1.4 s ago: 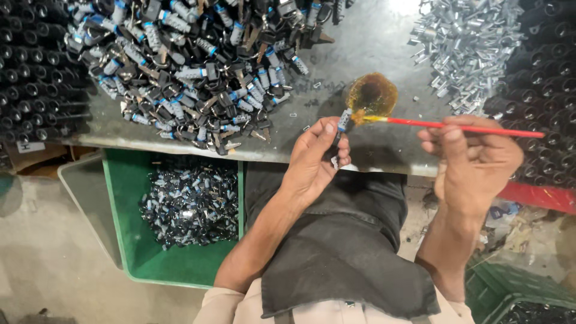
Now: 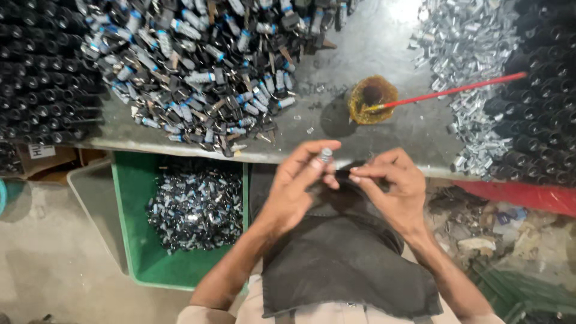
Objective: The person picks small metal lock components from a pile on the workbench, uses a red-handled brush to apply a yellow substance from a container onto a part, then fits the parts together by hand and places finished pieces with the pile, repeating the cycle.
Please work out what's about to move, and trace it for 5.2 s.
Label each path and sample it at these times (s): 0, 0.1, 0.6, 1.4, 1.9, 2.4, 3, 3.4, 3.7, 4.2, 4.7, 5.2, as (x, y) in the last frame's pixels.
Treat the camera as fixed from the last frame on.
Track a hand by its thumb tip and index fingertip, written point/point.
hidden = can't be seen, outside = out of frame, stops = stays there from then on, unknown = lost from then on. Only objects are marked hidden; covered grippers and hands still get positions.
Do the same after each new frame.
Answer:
red-handled brush: (445, 92) (445, 92) (445, 92) (456, 121) (469, 133) (439, 105) stops
lock cylinder with keys: (326, 157) (338, 164) (341, 166) (347, 122) (335, 207) hidden hidden hidden hidden hidden hidden hidden
lock cylinder with keys: hidden hidden hidden hidden hidden hidden (321, 154) (337, 170) (340, 166) (344, 158) (348, 164) (347, 158)
lock cylinder with keys: (285, 103) (285, 103) (285, 103) (285, 103) (285, 103) (306, 100) stops
left hand: (322, 163)/(334, 148) (331, 171)/(341, 156) (334, 174)/(342, 164) (332, 128)/(343, 126) (331, 203)/(331, 203) (301, 119)/(304, 112) (318, 157)/(327, 160) (354, 179)/(355, 181) (349, 171)/(346, 172) (339, 162)/(346, 156) (342, 168)/(351, 160) (334, 165)/(344, 157)
right hand: (355, 178)/(358, 169) (352, 176)/(358, 170) (350, 175)/(357, 169) (440, 117)/(441, 110) (443, 121)/(450, 115) (380, 169)/(379, 154) (366, 175)/(361, 162) (367, 183)/(372, 177) (359, 181)/(362, 176) (353, 169)/(360, 164) (355, 172)/(362, 168) (393, 144)/(423, 120)

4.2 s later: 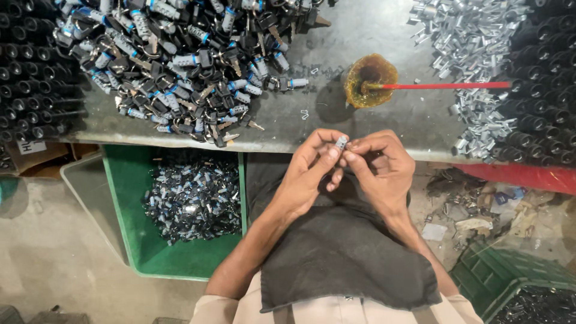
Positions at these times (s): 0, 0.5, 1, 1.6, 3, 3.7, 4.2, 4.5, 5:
red-handled brush: (439, 86) (439, 86) (439, 86) (458, 115) (452, 74) stops
lock cylinder with keys: (341, 144) (345, 150) (344, 144) (346, 109) hidden hidden hidden hidden hidden
lock cylinder with keys: (298, 83) (298, 83) (298, 83) (298, 83) (328, 155) (296, 138) (296, 145) (321, 150) (327, 154)
left hand: (336, 148)/(343, 141) (339, 154)/(348, 146) (330, 152)/(341, 143) (330, 116)/(343, 113) (320, 158)/(329, 152) (291, 141)/(301, 136) (297, 151)/(303, 140) (320, 159)/(325, 146) (323, 163)/(330, 153)
right hand: (351, 154)/(357, 150) (352, 158)/(359, 153) (391, 128)/(422, 102) (470, 115)/(466, 115) (334, 164)/(341, 163) (337, 159)/(333, 140) (328, 159)/(328, 131) (343, 164)/(344, 156) (339, 164)/(343, 160)

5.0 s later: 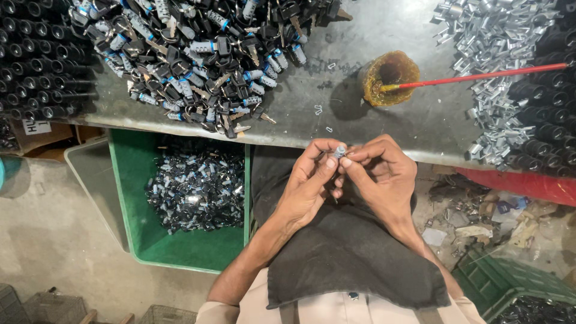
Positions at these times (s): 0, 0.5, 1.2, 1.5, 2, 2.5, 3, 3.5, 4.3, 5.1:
red-handled brush: (474, 76) (474, 76) (464, 121) (456, 92) (467, 76) (467, 76) (467, 76) (458, 86) (463, 91) (463, 91)
lock cylinder with keys: (339, 152) (347, 149) (356, 109) hidden hidden hidden hidden hidden hidden hidden
lock cylinder with keys: hidden hidden hidden hidden hidden (338, 137) (354, 156) (361, 114) hidden hidden
lock cylinder with keys: hidden hidden hidden hidden hidden (316, 81) (316, 81) (316, 81) (316, 81) (346, 147)
left hand: (333, 160)/(340, 151) (335, 161)/(343, 147) (341, 116)/(352, 112) (294, 186)/(298, 177) (304, 86)/(311, 73) (337, 143)/(349, 127) (345, 163)/(355, 154) (348, 124)/(356, 116) (283, 180)/(276, 166) (346, 149)/(353, 151)
right hand: (348, 163)/(353, 159) (415, 129)/(419, 104) (462, 116)/(459, 117) (439, 104)/(440, 93) (378, 164)/(379, 143) (381, 168)/(382, 161) (359, 165)/(369, 157) (449, 87)/(458, 81) (395, 156)/(394, 137) (374, 163)/(380, 156)

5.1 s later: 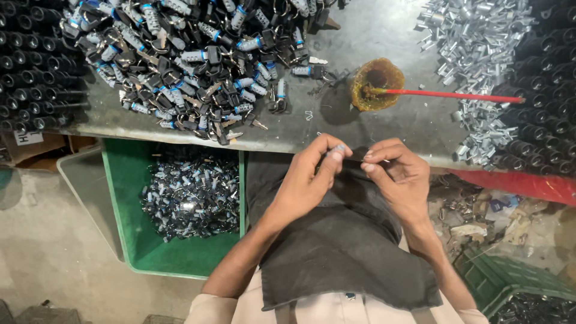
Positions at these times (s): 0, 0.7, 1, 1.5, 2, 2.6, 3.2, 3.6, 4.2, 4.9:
red-handled brush: (448, 95) (448, 95) (448, 95) (448, 95) (452, 122) (449, 87) (449, 87) (449, 87) (449, 87) (459, 116)
lock cylinder with keys: (338, 150) (341, 134) (341, 145) (343, 140) (345, 111) hidden hidden hidden hidden hidden
lock cylinder with keys: (301, 71) (301, 71) (301, 71) (301, 71) (301, 71) (301, 71) (285, 105) (326, 150) (338, 156) (348, 106)
left hand: (338, 153)/(345, 155) (344, 139)/(346, 129) (339, 152)/(348, 144) (333, 150)/(342, 137) (330, 118)/(341, 117) (267, 167)/(265, 154) (294, 105)/(292, 102) (319, 144)/(339, 149) (331, 157)/(344, 152) (331, 114)/(344, 111)
right hand: (366, 166)/(371, 159) (358, 156)/(364, 151) (351, 155)/(358, 151) (399, 132)/(427, 107) (461, 118)/(460, 115) (350, 166)/(349, 140) (358, 161)/(364, 160) (353, 158)/(358, 152) (341, 164)/(355, 153) (467, 112)/(464, 113)

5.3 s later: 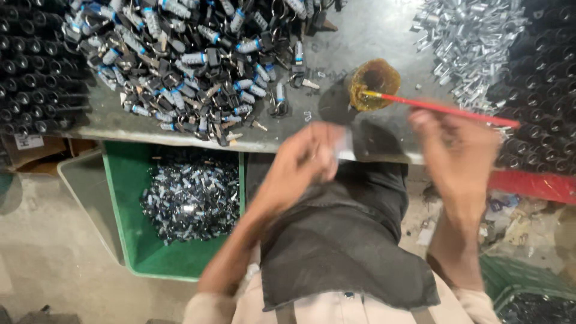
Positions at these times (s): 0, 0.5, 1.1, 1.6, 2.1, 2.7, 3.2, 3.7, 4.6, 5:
red-handled brush: (441, 108) (435, 113) (435, 113) (435, 113) (435, 113) (440, 115) (453, 130) (452, 96) stops
lock cylinder with keys: (298, 52) (310, 104) (321, 155) (332, 155) (330, 148) (342, 116) (346, 110) hidden hidden hidden
lock cylinder with keys: hidden hidden hidden hidden (306, 76) (306, 76) (306, 76) (306, 76) (322, 159) (319, 160)
left hand: (338, 157)/(347, 146) (315, 55)/(298, 48) (315, 150)/(332, 156) (327, 158)/(344, 149) (326, 160)/(333, 151) (334, 133)/(337, 124) (333, 124)/(338, 122) (225, 204)/(229, 203) (318, 164)/(337, 157) (317, 154)/(335, 154)
right hand: (420, 120)/(422, 107) (373, 165)/(371, 146) (371, 142)/(374, 136) (358, 159)/(362, 153) (340, 162)/(346, 154) (435, 115)/(439, 113) (446, 128)/(449, 127) (370, 172)/(366, 149) (348, 164)/(353, 157) (343, 169)/(350, 161)

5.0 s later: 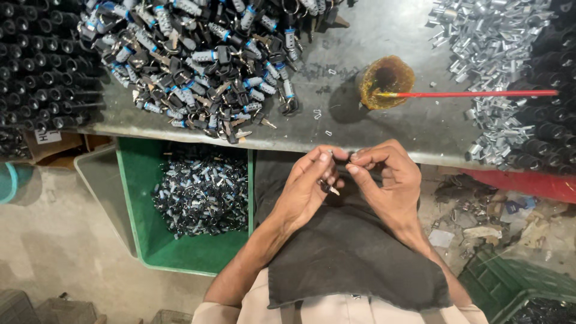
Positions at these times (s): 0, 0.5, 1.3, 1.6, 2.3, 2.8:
red-handled brush: (467, 94) (467, 94) (467, 94) (458, 104) (470, 131) (453, 91)
lock cylinder with keys: (328, 158) (337, 160) (345, 168) (354, 120) (357, 117) hidden
left hand: (326, 152)/(344, 152) (334, 169)/(339, 153) (335, 170)/(350, 158) (339, 127)/(349, 122) (341, 126)/(353, 123) (288, 126)/(274, 128)
right hand: (352, 168)/(359, 160) (346, 168)/(352, 161) (373, 165)/(388, 135) (442, 104)/(451, 95) (464, 128)/(467, 126) (428, 116)/(424, 106)

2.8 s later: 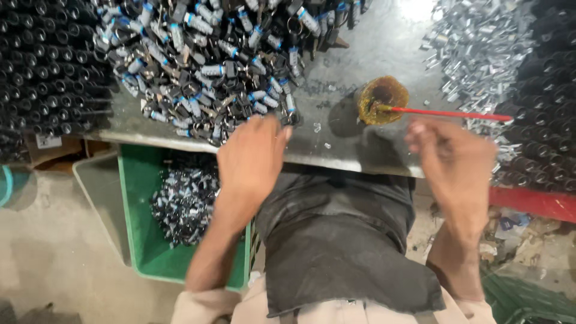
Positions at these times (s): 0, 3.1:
left hand: (289, 138)/(275, 139) (342, 127)/(330, 126)

